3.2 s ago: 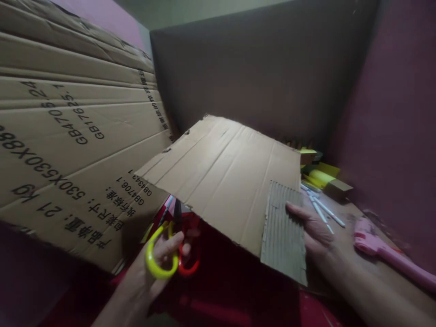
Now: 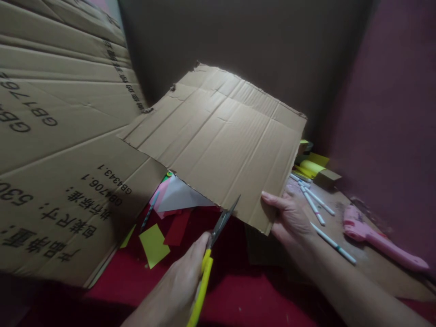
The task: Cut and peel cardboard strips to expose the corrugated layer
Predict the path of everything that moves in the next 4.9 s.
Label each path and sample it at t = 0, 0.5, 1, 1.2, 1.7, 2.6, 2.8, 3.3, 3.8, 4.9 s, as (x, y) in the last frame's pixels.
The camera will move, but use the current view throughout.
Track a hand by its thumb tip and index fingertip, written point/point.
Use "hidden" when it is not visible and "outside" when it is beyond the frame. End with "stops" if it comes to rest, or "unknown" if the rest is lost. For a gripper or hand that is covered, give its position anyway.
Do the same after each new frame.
scissors with yellow and red handles: hidden hidden (211, 245) (211, 244) (210, 244) (216, 238) (215, 238) (217, 236) (213, 236) (222, 231)
plain brown cardboard sheet: (221, 144) (222, 142) (222, 144) (223, 145) (225, 142) (217, 150) (218, 150) (219, 148) (223, 149) (232, 145)
right hand: (262, 196)/(262, 180) (263, 195)/(263, 179) (262, 196)/(262, 181) (261, 197)/(261, 180) (260, 197)/(261, 184) (258, 202)/(258, 185) (258, 202)/(257, 187) (256, 207)/(255, 186) (262, 202)/(257, 185) (264, 187)/(261, 181)

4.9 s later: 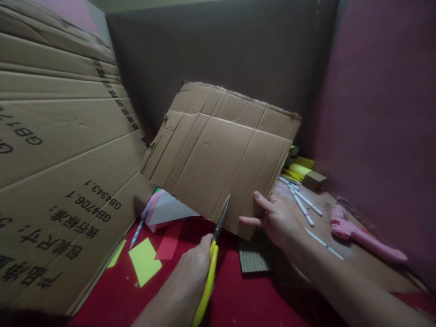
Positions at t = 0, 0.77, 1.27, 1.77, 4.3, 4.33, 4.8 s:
scissors with yellow and red handles: (215, 241) (208, 243) (212, 236) (213, 239) (203, 239) stops
plain brown cardboard sheet: (221, 154) (224, 153) (214, 154) (214, 161) (205, 173) (205, 173) (201, 173)
left hand: (212, 234)/(216, 261) (212, 238)/(215, 256) (215, 230)/(218, 257) (213, 243)/(214, 260) (206, 251)/(206, 252) (206, 251)/(206, 252) (207, 245)/(204, 254)
right hand: (253, 194)/(250, 188) (253, 200)/(249, 190) (251, 202)/(247, 192) (252, 203)/(248, 194) (247, 189)/(241, 189) stops

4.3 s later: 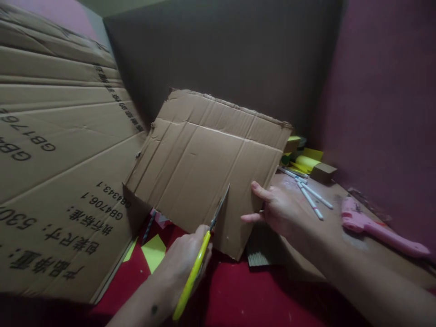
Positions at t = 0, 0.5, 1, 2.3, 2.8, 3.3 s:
plain brown cardboard sheet: (207, 169) (203, 169) (195, 167) (191, 169) (205, 169) (203, 172)
left hand: (211, 245)/(212, 246) (212, 240)/(210, 248) (208, 235)/(212, 245) (216, 238)/(215, 246) unknown
right hand: (250, 184)/(244, 183) (251, 185)/(243, 183) (248, 186)/(240, 184) (259, 170)/(252, 169) (261, 170)/(257, 166) (259, 171)/(256, 167)

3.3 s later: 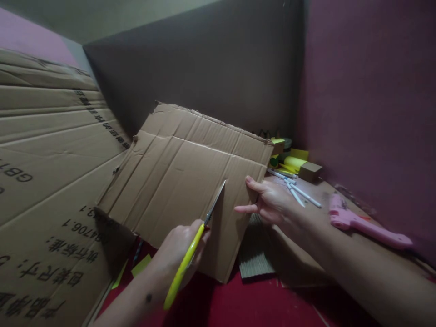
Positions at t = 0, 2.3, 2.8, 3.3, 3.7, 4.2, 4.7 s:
scissors with yellow and red handles: hidden hidden (200, 207) (206, 208) (206, 210) (194, 216) (173, 262)
plain brown cardboard sheet: (187, 186) (193, 183) (193, 184) (196, 189) (191, 190) (193, 181) (203, 142)
right hand: (243, 180)/(241, 175) (246, 169)/(245, 169) (246, 171)/(240, 169) (248, 173)/(241, 173) (247, 174)/(243, 174) (253, 174)/(253, 173) (260, 169)/(266, 169)

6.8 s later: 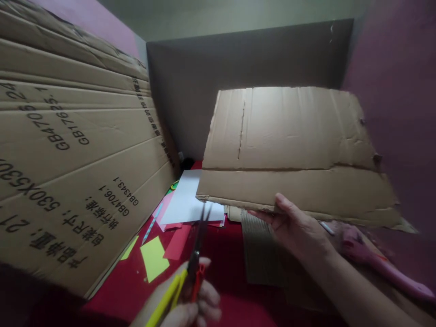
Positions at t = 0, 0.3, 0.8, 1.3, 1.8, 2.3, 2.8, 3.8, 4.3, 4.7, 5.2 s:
scissors with yellow and red handles: (191, 268) (210, 264) (222, 242) (224, 240) (226, 237) (227, 238) stops
plain brown cardboard sheet: (293, 153) (282, 163) (276, 164) (275, 165) (277, 166) (276, 165) (274, 164) (274, 164) (277, 172) (278, 176) (278, 176)
left hand: (210, 295)/(209, 264) (219, 290)/(223, 261) (231, 258)/(228, 240) (229, 254)/(232, 244) (233, 250)/(234, 238) (228, 250)/(233, 243) (229, 256)/(236, 248) unknown
right hand: (276, 197)/(273, 198) (272, 195)/(271, 196) (269, 198)/(267, 198) (268, 200)/(264, 197) (269, 202)/(271, 205) (270, 203)/(273, 206) (273, 204)/(277, 207) stops

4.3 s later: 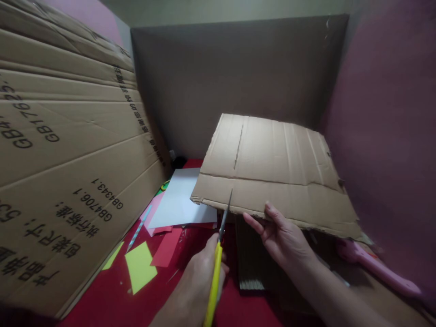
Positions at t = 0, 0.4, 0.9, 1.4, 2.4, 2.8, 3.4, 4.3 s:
left hand: (227, 250)/(228, 251) (229, 256)/(229, 246) (222, 241)/(232, 254) (224, 244)/(229, 256) (221, 241)/(230, 260) (221, 241)/(230, 263) (222, 250)/(221, 260) (218, 246)/(219, 256)
right hand: (267, 205)/(271, 210) (267, 205)/(272, 209) (267, 206)/(271, 209) (268, 206)/(274, 211) (267, 206)/(273, 212) (266, 207)/(272, 213) (267, 208)/(272, 213) (261, 213)/(264, 218)

